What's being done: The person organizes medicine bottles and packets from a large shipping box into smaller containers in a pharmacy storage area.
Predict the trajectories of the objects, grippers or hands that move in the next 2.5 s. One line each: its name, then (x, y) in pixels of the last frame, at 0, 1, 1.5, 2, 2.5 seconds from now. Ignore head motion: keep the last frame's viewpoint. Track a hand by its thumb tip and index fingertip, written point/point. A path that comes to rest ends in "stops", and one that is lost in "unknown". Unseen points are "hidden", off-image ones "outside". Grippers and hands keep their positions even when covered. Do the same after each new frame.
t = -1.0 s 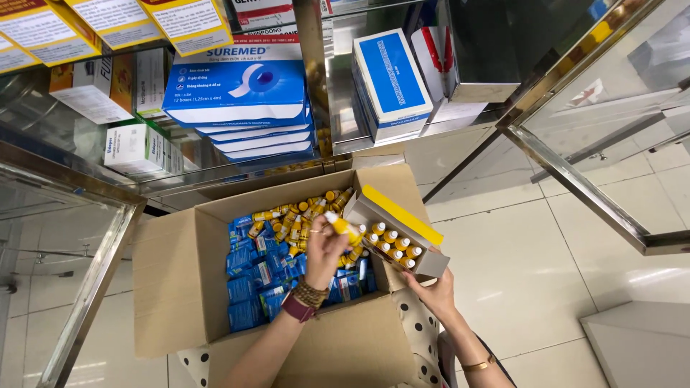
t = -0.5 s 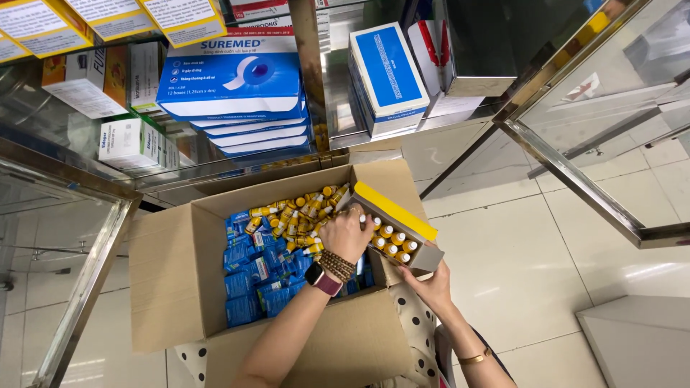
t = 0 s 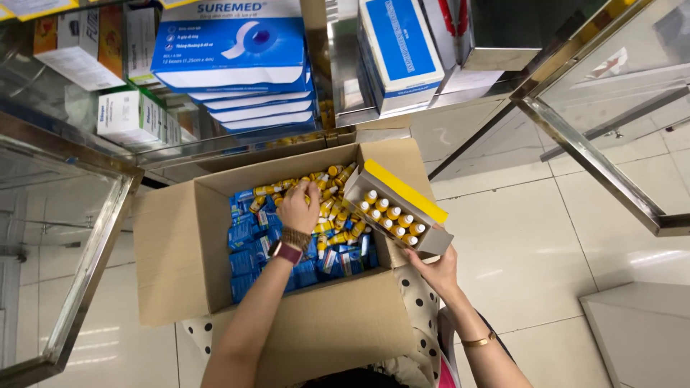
small yellow bottle with white cap: hidden (318, 183) (356, 192) stops
left hand: (317, 188)/(316, 191) (324, 188)/(307, 170) (353, 201)/(360, 192) (350, 188)/(359, 182) (328, 211)/(328, 189)

